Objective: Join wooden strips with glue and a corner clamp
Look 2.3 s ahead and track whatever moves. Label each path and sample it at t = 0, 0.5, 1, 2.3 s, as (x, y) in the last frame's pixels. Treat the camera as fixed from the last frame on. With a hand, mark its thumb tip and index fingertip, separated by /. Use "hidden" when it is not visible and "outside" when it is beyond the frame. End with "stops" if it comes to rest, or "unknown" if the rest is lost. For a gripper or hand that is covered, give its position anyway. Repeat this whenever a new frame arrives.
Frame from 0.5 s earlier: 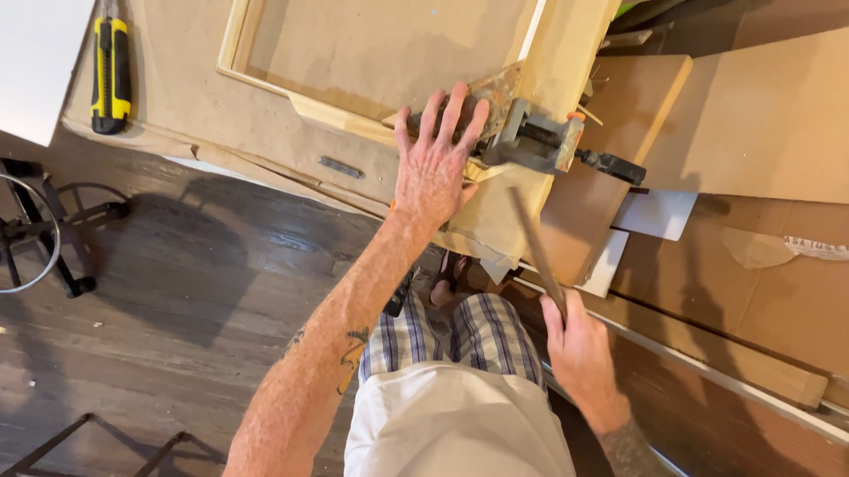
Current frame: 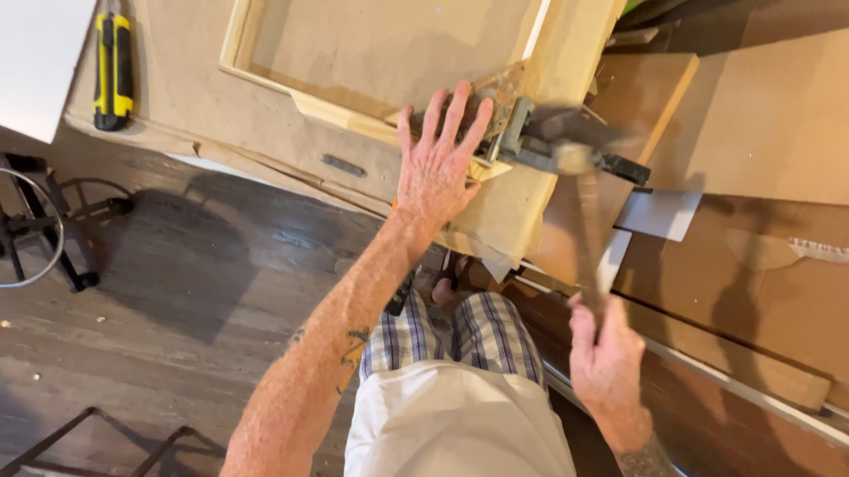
hammer with wooden handle: (586, 219) (607, 234) (643, 207) outside
left hand: (476, 190)/(485, 106) (477, 190)/(487, 105) (477, 196)/(493, 142) (424, 260)/(418, 287)
right hand: (579, 308)/(567, 305) (579, 312)/(570, 311) (650, 293)/(627, 293) (576, 184)/(595, 192)

